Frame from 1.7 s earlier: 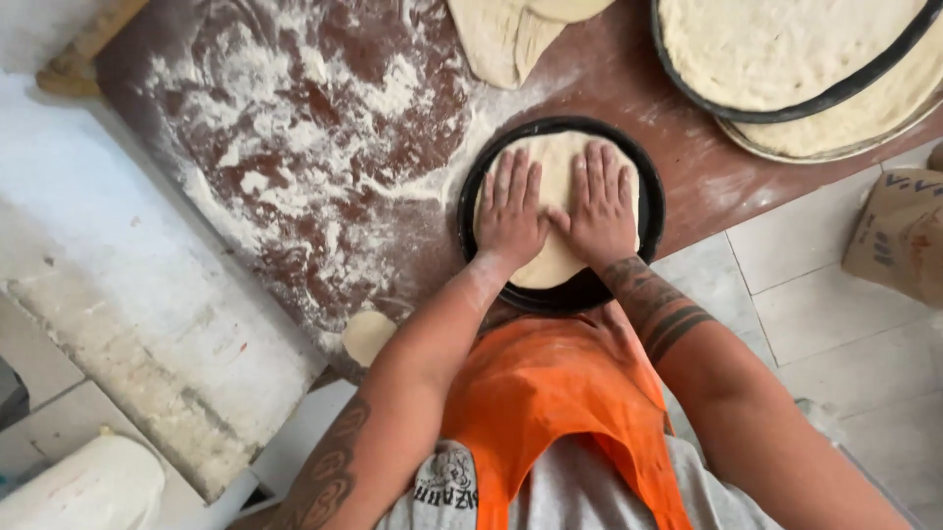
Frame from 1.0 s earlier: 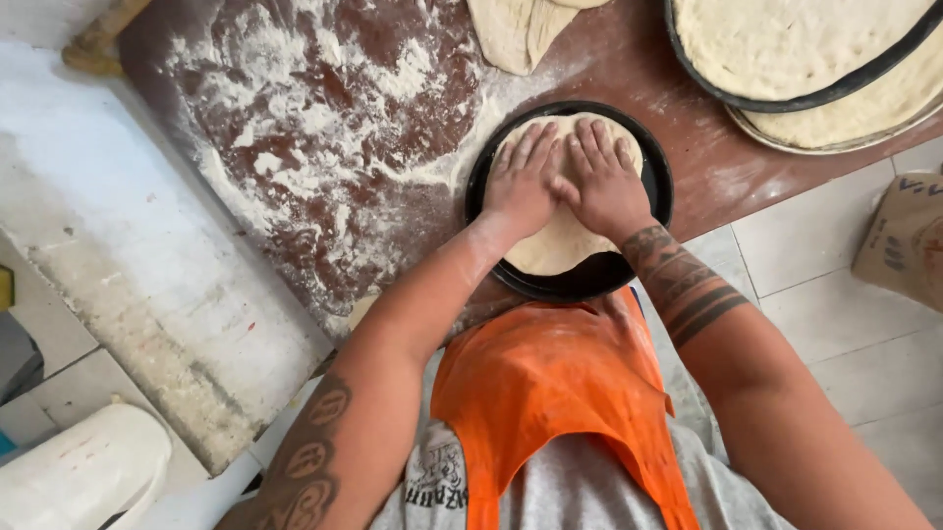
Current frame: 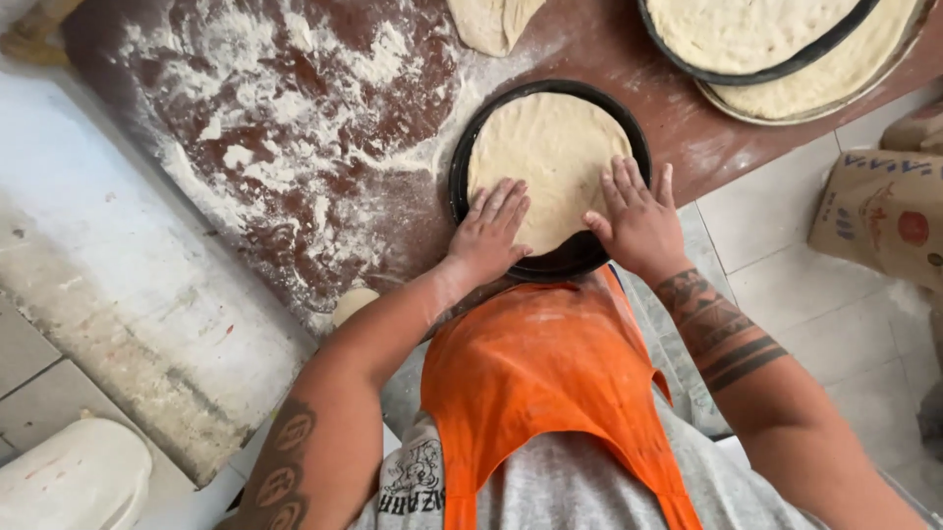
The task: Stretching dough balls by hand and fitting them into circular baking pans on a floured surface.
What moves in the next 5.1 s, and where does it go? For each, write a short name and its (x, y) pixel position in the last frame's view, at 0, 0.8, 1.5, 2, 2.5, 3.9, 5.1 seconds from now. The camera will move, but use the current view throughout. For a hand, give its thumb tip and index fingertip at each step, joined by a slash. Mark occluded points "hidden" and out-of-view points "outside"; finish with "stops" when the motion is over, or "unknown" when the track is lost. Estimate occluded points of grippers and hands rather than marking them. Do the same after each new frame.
round flattened pizza dough: (550, 171) (547, 163) (549, 171) (549, 174) (548, 192) (548, 184) (530, 193)
left hand: (533, 251)/(528, 200) (592, 289)/(595, 242) (607, 279)/(612, 242) (533, 262)/(524, 245) (501, 329)/(482, 313) (534, 228)/(517, 228) (525, 229)/(482, 211)
right hand: (577, 224)/(593, 178) (586, 227)/(597, 201) (596, 168)/(599, 153) (608, 209)/(604, 179) (553, 269)/(522, 220) (578, 257)/(558, 222) (479, 210)/(462, 182)

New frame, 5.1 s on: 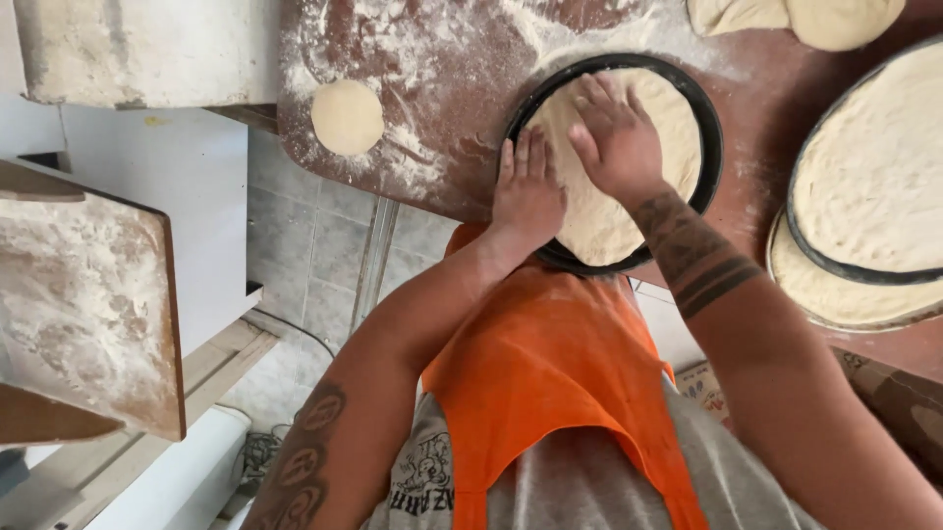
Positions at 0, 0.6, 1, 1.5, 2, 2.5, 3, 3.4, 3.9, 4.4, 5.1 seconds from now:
round flattened pizza dough: (610, 162) (615, 147) (617, 160) (617, 159) (613, 153) (622, 153) (615, 161) (624, 159) (632, 153) (632, 160) (631, 163)
left hand: (567, 186)/(553, 135) (595, 181)/(583, 118) (593, 195)/(589, 142) (529, 268)/(548, 225) (551, 259)/(564, 242) (559, 275)/(581, 244) (581, 257)/(581, 246) (589, 239)/(620, 225) (575, 283)/(622, 252) (553, 281)/(587, 253) (546, 272)/(563, 247)
right hand: (571, 129)/(573, 91) (611, 179)/(659, 127) (602, 262)/(613, 219) (546, 280)/(554, 234) (564, 257)/(592, 235) (589, 218)/(639, 202) (631, 214)/(678, 197) (668, 207)/(683, 187) (634, 229)/(669, 201) (634, 225)/(667, 200) (624, 252)/(665, 228)

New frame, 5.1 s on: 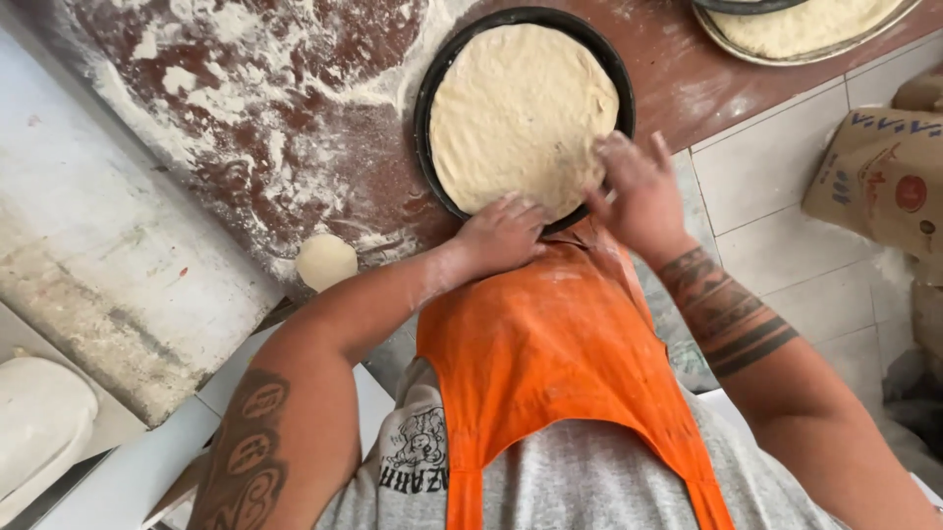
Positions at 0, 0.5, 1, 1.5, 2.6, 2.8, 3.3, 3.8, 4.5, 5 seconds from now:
round black baking pan: (523, 121) (523, 121) (523, 121) (523, 121) (522, 127) (520, 125) (517, 130) (510, 125) (496, 123) (511, 124)
round flattened pizza dough: (523, 121) (523, 121) (517, 124) (517, 130) (508, 136) (507, 134) (506, 133) (496, 133) (484, 128) (504, 128)
left hand: (546, 252)/(543, 220) (547, 242)/(549, 215) (539, 244)/(552, 210) (544, 225)/(546, 205) (458, 225)/(470, 233) (458, 228)/(459, 234) (465, 226)/(445, 198) (466, 230)/(438, 199) (445, 225)/(424, 197) (442, 229)/(424, 194)
right hand: (579, 189)/(591, 143) (564, 163)/(589, 126) (535, 124)/(574, 64) (526, 111)/(534, 45) (482, 226)/(448, 198) (491, 228)/(455, 207) (539, 267)/(512, 226) (489, 265)/(486, 223) (410, 206)/(406, 154) (433, 161)/(446, 104)

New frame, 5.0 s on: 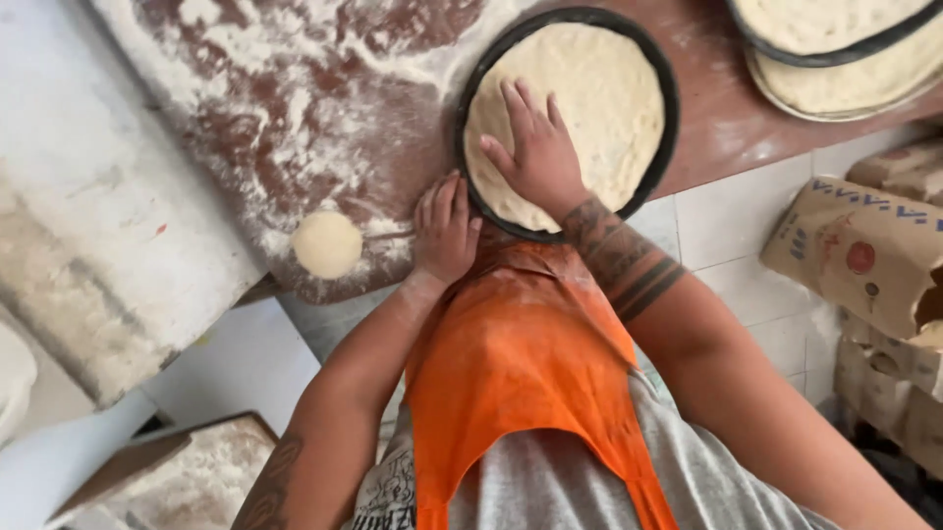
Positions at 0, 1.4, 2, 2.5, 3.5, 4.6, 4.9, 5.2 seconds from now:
round flattened pizza dough: (564, 125) (577, 120) (576, 120) (576, 125) (580, 113) (573, 128) stops
left hand: (478, 221)/(463, 182) (599, 240)/(609, 198) (599, 235)/(599, 192) (611, 261)/(609, 224) (631, 244)/(619, 201) (575, 262)/(577, 226) (542, 247)/(546, 226) (515, 231)/(518, 201)
right hand: (483, 146)/(506, 90) (603, 214)/(622, 177) (603, 204)/(622, 163) (608, 219)/(627, 192) (633, 168)/(643, 144) (598, 235)/(601, 209) (568, 251)/(590, 211) (567, 228)/(596, 187)

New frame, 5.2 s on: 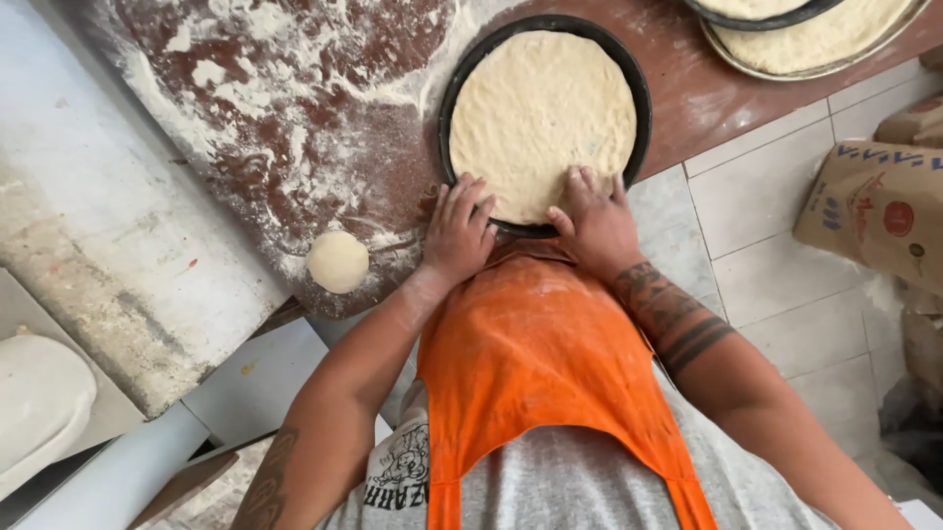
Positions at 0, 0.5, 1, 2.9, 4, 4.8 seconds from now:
round black baking pan: (544, 125) (544, 125) (545, 130) outside stops
round flattened pizza dough: (542, 127) (544, 125) (541, 132) outside stops
round black baking pan: hidden hidden hidden outside (546, 119) (546, 119)
left hand: (496, 226)/(495, 198) (498, 212)/(499, 176) (453, 155)/(432, 162) (408, 162)/(404, 160) outside outside
right hand: (545, 217)/(568, 175) (542, 199)/(567, 149) (633, 123)/(662, 119) outside outside outside

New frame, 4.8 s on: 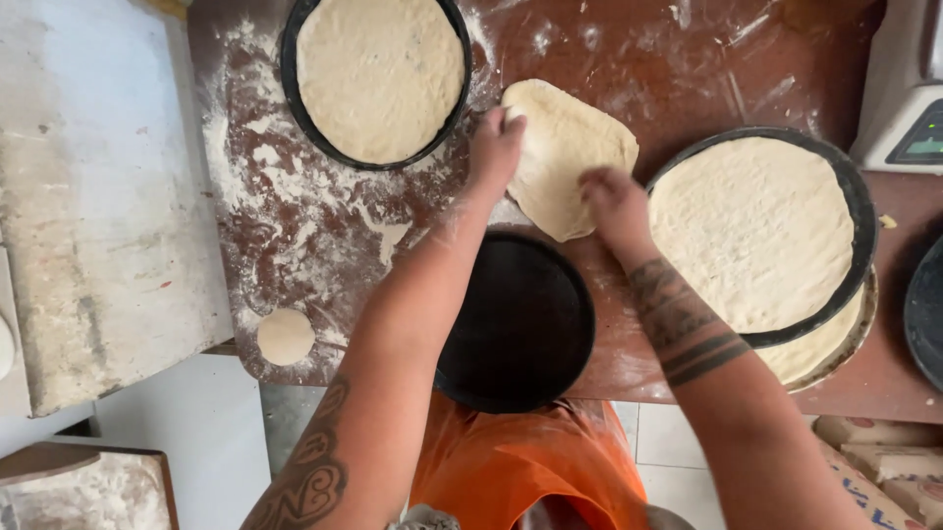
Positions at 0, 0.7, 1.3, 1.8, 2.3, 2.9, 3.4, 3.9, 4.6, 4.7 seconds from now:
oblong sheet of pizza dough: (566, 155) (607, 187) (448, 320) (477, 382) (503, 354) (506, 305) (504, 311) stops
left hand: (535, 118)/(521, 114) (470, 267)/(493, 260) (453, 309)/(459, 321) (369, 411)/(389, 366) (403, 373)/(425, 344) (455, 348)/(455, 336) (434, 361)/(434, 335) (454, 311)/(458, 291) (449, 315)/(448, 291) (448, 314)/(447, 291)
right hand: (587, 194)/(584, 182) (553, 200)/(548, 186) (542, 310)/(473, 296) (554, 434)/(517, 388) (554, 396)/(545, 345) (507, 372)/(520, 369) (534, 386)/(554, 371) (493, 312)/(490, 290) (488, 289)/(499, 284) (487, 288)/(500, 287)

